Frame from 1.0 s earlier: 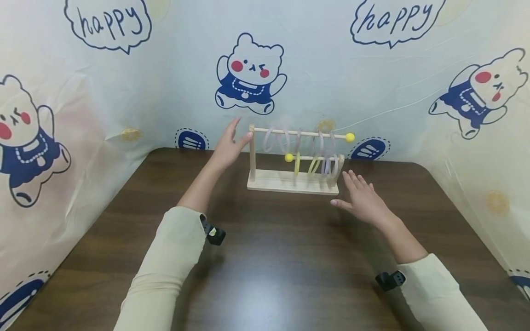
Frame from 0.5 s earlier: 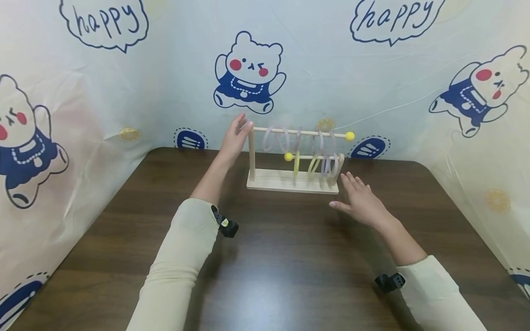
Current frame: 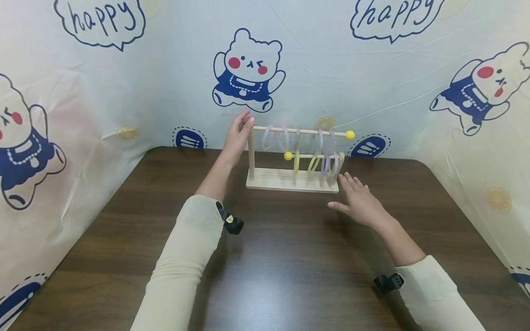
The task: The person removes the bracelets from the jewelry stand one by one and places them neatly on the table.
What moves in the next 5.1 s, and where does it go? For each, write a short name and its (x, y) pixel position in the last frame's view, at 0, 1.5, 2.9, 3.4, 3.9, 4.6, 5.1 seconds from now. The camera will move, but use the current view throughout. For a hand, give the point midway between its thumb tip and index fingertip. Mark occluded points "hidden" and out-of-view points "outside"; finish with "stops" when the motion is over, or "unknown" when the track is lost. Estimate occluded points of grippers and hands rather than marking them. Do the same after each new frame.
right hand: (328, 190) (336, 158) (325, 142) (324, 142) (326, 140) (332, 139) (336, 139)

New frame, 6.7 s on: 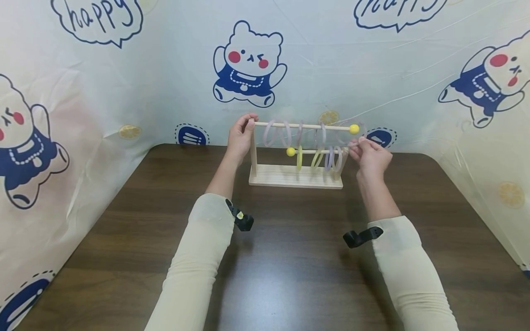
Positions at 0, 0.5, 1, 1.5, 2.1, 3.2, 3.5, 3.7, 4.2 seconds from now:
translucent mauve bangle: (350, 131) (344, 134) (340, 135) (336, 138) (324, 145) (291, 167) (283, 175) (283, 180) (284, 187)
right hand: (352, 137) (350, 141) (347, 146) (343, 145) (329, 147) (298, 167) (289, 173) (288, 178) (288, 184)

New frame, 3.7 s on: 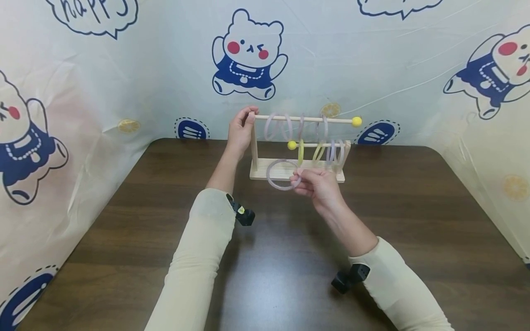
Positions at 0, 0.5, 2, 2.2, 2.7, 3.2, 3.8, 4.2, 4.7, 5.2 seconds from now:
translucent mauve bangle: (284, 175) (285, 181) (282, 201) (281, 203) (282, 205) stops
right hand: (289, 173) (288, 179) (283, 196) (282, 197) (281, 199) (286, 201) (289, 206) (289, 206) (288, 206) (289, 202)

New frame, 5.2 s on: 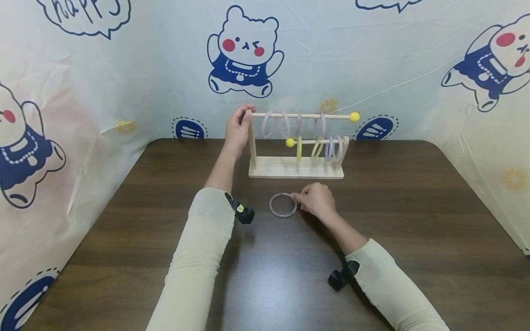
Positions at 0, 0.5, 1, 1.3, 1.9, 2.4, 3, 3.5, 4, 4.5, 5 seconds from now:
right hand: (288, 200) (291, 188) (293, 175) (299, 166) (317, 145) (316, 133) (315, 129) (314, 128) (316, 127) stops

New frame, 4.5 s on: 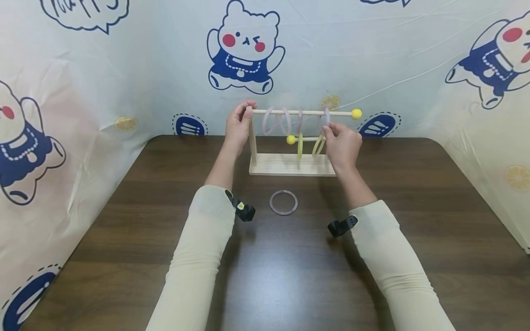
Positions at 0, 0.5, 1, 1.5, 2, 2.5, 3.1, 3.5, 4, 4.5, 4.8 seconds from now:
translucent pale lavender bangle: (325, 120) (326, 120) (327, 119) (330, 118) (333, 117) (335, 116) (338, 115) (341, 115) (343, 115) (347, 115) (350, 116)
right hand: (318, 123) (320, 123) (321, 122) (324, 121) (327, 122) (328, 123) (332, 120) (335, 121) (338, 121) (344, 121) (346, 120)

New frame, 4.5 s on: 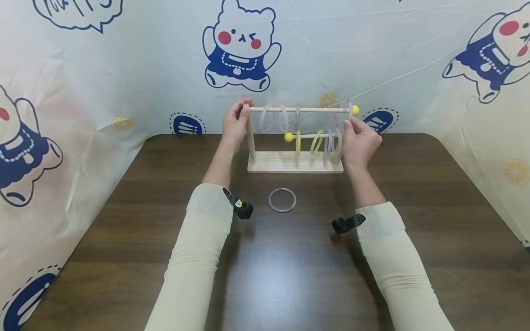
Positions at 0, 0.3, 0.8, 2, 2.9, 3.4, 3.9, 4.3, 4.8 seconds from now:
translucent pale lavender bangle: (344, 112) (347, 112) (351, 113) (368, 111) (370, 104) (357, 110) (352, 116) (347, 121) (343, 127)
right hand: (341, 118) (343, 117) (346, 117) (361, 115) (366, 111) (362, 113) (357, 118) (351, 123) (348, 127)

